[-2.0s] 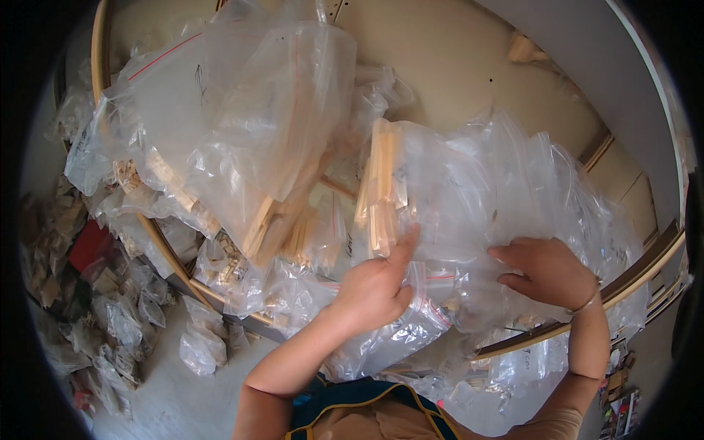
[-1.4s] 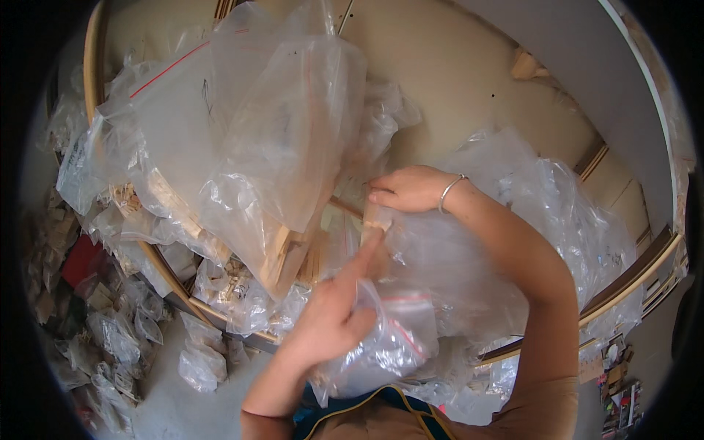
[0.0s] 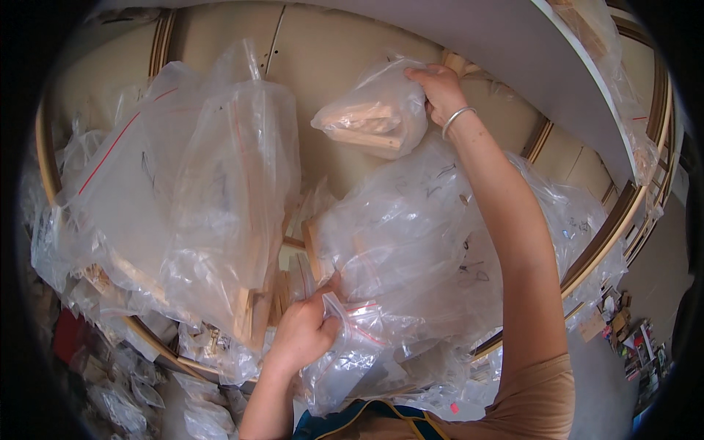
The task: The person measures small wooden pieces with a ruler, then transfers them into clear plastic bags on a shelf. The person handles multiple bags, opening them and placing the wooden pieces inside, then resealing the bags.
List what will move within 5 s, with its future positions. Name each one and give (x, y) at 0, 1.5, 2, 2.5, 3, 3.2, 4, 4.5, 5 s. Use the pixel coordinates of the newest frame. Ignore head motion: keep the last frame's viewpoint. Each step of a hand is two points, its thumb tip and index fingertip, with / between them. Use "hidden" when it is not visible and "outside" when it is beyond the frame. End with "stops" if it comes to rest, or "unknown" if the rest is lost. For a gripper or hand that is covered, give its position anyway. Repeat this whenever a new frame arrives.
small clear zip bag with red seal: (347, 352) (340, 349) (342, 349) (341, 351) (342, 351) (336, 353) (331, 351) stops
crumpled clear bag of short wooden pieces: (372, 114) (420, 175) (388, 196) (386, 158) (378, 164) (383, 159) (377, 156) (381, 154) (376, 159)
clear bag marked 10cm with a pale wooden piece: hidden hidden hidden hidden hidden hidden (436, 89) (444, 82) (457, 85)
left hand: (332, 318)/(335, 281) (326, 317)/(330, 276) (327, 316)/(330, 277) (329, 317)/(332, 278) (327, 318)/(331, 277) (323, 318)/(328, 280) (316, 318)/(324, 278) stops
right hand: (404, 68)/(409, 70) (507, 98)/(509, 95) (443, 152)/(451, 156) (420, 73)/(415, 76) (445, 89)/(435, 96) (490, 91)/(482, 93) (475, 92)/(457, 91) (482, 84)/(471, 82) (500, 87)/(487, 83)

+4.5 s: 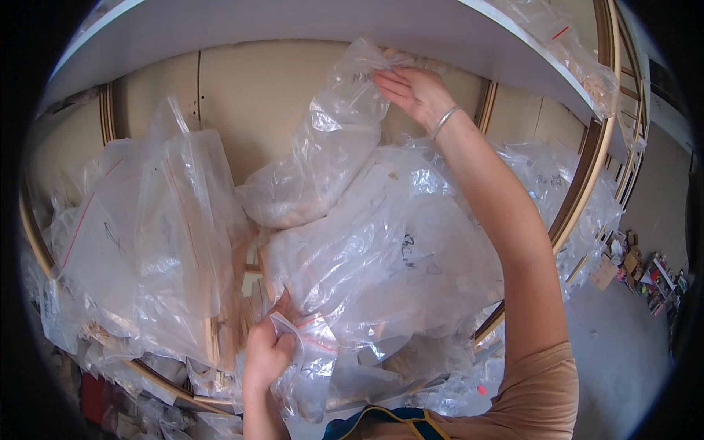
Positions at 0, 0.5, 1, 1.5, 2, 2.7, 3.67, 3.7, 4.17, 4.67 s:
clear bag marked 10cm with a pale wooden piece: (359, 77) (375, 75) (425, 122) (433, 149) (457, 182) (442, 187) (425, 206) (424, 206) (431, 207) (427, 212)
right hand: (397, 66)/(388, 68) (419, 63)/(407, 63) (452, 63)/(450, 72) (462, 69)/(461, 87) (477, 86)/(461, 87) (478, 101)/(461, 99) (455, 118)/(445, 124) (455, 119)/(446, 124) (464, 122)/(451, 125) (441, 176)/(440, 165)

